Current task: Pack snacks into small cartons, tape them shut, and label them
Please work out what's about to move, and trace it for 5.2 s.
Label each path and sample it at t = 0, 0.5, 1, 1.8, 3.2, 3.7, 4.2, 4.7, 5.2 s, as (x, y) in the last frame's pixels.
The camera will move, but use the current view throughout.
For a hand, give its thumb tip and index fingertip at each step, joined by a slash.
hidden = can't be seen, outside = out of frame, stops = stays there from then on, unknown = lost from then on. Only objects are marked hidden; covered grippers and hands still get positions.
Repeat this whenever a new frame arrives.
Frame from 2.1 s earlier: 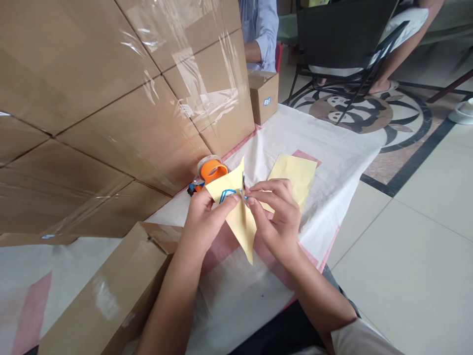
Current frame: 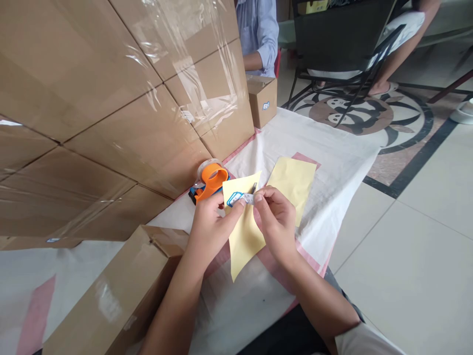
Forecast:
yellow sticker sheet with blue labels: (242, 223) (243, 225) (242, 224) hidden (259, 180) stops
small brown carton: (115, 296) (115, 296) (115, 296) (115, 296) (138, 298) (151, 287) (146, 295) (146, 297) (145, 292)
small blue and white label sticker: (250, 198) (251, 198) (252, 197) (276, 186) (224, 273) (206, 250) (193, 261) (194, 266) (191, 261)
right hand: (257, 194)/(254, 202) (258, 193)/(255, 201) (261, 190)/(258, 199) (286, 178)/(280, 182) (222, 277)/(226, 277) (210, 248)/(207, 254) (198, 265)/(189, 268) (205, 286)/(189, 277) (207, 281)/(187, 264)

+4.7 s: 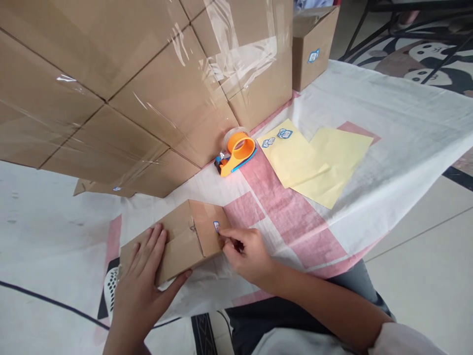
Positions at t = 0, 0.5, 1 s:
right hand: (226, 244)/(213, 234) (228, 240)/(211, 223) (225, 250)/(210, 227)

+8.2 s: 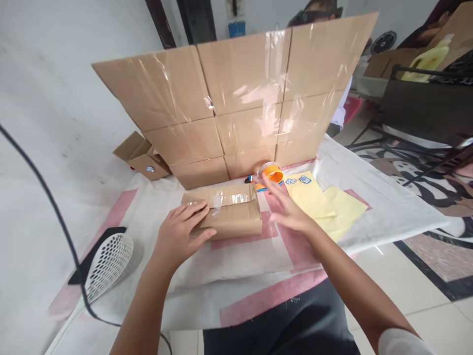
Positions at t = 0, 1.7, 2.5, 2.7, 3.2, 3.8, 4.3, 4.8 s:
yellow sticker sheet with blue labels: (308, 195) (308, 195) (308, 195) (308, 195) (308, 195) (308, 195) (303, 196) (318, 221)
small brown carton: (222, 212) (207, 215) (207, 215) (207, 215) (206, 216) (206, 211) (210, 214) (225, 215)
orange and blue tape dispenser: (269, 177) (326, 182) (266, 181) stops
small blue and white label sticker: hidden hidden hidden hidden hidden hidden (306, 178) (309, 215)
strip of clear tape: hidden (274, 228) (243, 234) (210, 210) (200, 203) stops
left hand: (211, 225)/(210, 210) (280, 232)/(266, 235) (248, 241)/(233, 246) (199, 227)/(183, 225) (209, 226)/(202, 204) (223, 221)/(219, 198) (227, 223)/(221, 201) (303, 217)/(296, 185)
right hand: (264, 209)/(260, 180) (343, 163)/(333, 178) (251, 233)/(252, 243) (238, 199)/(238, 208) (212, 194)/(211, 200) (280, 181)/(283, 180) (306, 186)/(304, 184) (316, 219)/(314, 234)

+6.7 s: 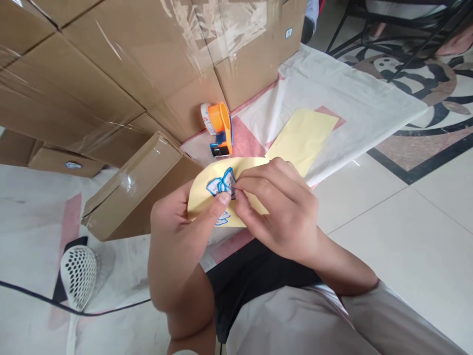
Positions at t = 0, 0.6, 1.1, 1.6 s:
yellow sticker sheet with blue labels: (225, 191) (274, 92) (269, 100) (269, 100)
small brown carton: (137, 192) (137, 192) (137, 192) (157, 181)
small blue and white label sticker: (228, 181) (314, 183) (265, 184) (210, 150)
left hand: (225, 188)/(221, 184) (274, 106)/(261, 114) (270, 179)/(260, 195) (175, 189)/(136, 157)
right hand: (239, 189)/(232, 196) (306, 168)/(300, 171) (272, 180)/(267, 184) (211, 149)/(214, 156)

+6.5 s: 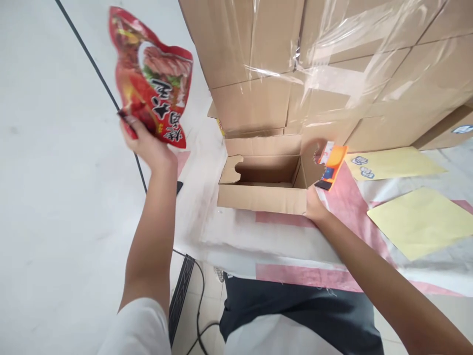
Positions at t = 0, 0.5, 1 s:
red snack bag: (152, 79) (284, 170) (276, 182)
left hand: (127, 117)/(129, 109) (261, 178)/(263, 173) (224, 188)/(221, 152)

